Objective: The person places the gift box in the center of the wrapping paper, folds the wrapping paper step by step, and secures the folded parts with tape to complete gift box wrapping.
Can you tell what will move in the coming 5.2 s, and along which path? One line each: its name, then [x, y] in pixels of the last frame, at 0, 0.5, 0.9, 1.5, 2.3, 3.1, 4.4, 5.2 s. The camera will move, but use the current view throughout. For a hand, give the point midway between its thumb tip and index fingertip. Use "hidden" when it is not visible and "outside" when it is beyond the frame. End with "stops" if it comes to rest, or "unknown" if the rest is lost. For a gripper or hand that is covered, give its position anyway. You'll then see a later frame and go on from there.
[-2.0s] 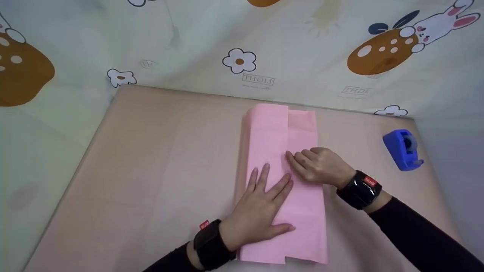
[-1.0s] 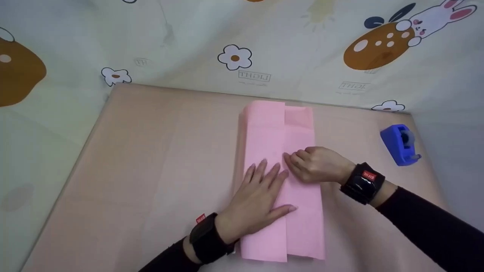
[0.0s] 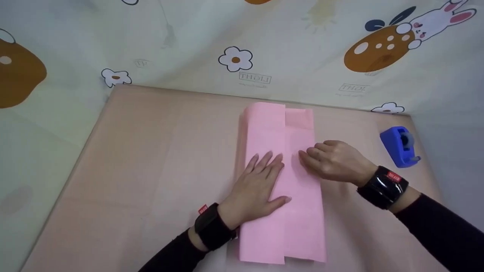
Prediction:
left hand: [283, 182] [283, 178] [278, 173] [273, 192] [272, 196] [272, 192] [238, 231] [237, 248]
right hand: [297, 158] [283, 176] [285, 176] [302, 190] [288, 199] [278, 196] [273, 200] [272, 200]

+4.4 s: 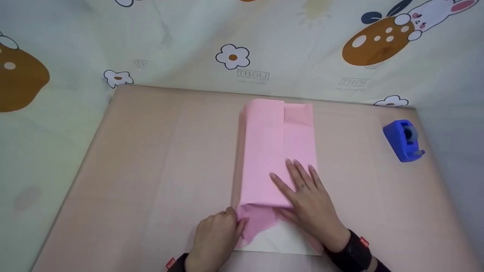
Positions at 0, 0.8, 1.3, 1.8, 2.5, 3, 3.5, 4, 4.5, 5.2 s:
left hand: [237, 226] [237, 243] [239, 215] [241, 198] [239, 201] [238, 198] [236, 199] [236, 202] [239, 199] [239, 197]
right hand: [271, 196] [271, 196] [272, 197] [261, 196] [260, 201] [247, 230] [243, 225] [249, 230] [249, 228] [265, 232]

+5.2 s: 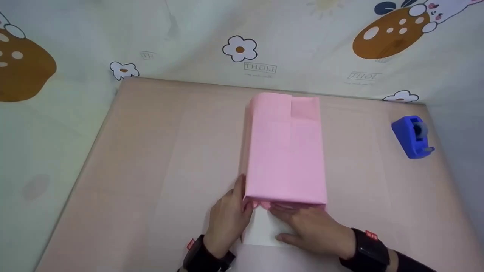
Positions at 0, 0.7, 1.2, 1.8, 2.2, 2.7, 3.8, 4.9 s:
left hand: [244, 191] [240, 214] [240, 222] [240, 227] [237, 237] [239, 240] [245, 212] [243, 207]
right hand: [270, 226] [270, 230] [255, 227] [251, 232] [246, 233] [252, 218] [250, 222] [251, 218]

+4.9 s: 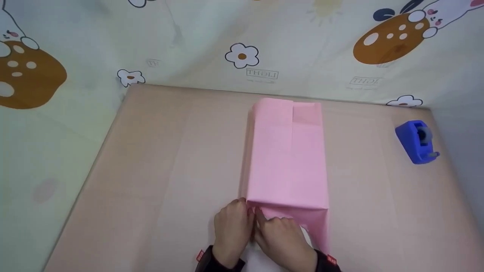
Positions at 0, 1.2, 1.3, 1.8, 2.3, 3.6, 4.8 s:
gift box in pink wrapping paper: [288, 162] [288, 162] [286, 157] [284, 139] stops
left hand: [245, 212] [246, 208] [246, 205] [243, 186] [245, 186] [238, 206] [268, 184]
right hand: [253, 222] [314, 189] [312, 185] [308, 167] [291, 177] [256, 203] [256, 207]

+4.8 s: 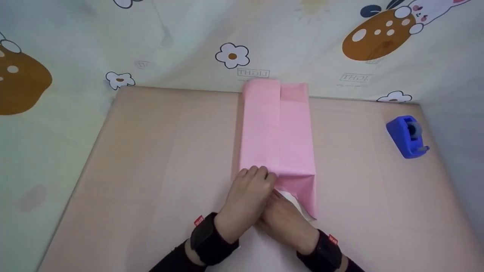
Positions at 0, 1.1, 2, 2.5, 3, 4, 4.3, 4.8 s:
left hand: [262, 183] [310, 180] [312, 187] [311, 190] [313, 188] [318, 197] [301, 217] [303, 217]
right hand: [251, 208] [312, 206] [310, 208] [311, 212] [310, 217] [316, 212] [314, 210] [312, 210]

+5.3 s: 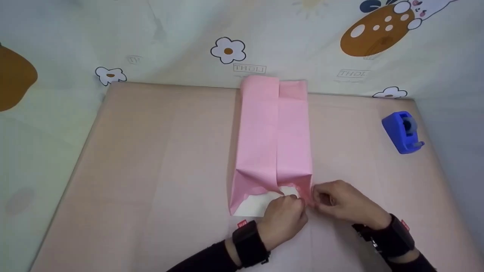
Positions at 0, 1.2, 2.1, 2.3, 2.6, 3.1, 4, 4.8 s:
left hand: [296, 213] [283, 208] [269, 193] [268, 191] [270, 190] [267, 190] [265, 186] [271, 199]
right hand: [311, 205] [300, 187] [292, 171] [292, 169] [290, 168] [290, 168] [289, 167] [306, 184]

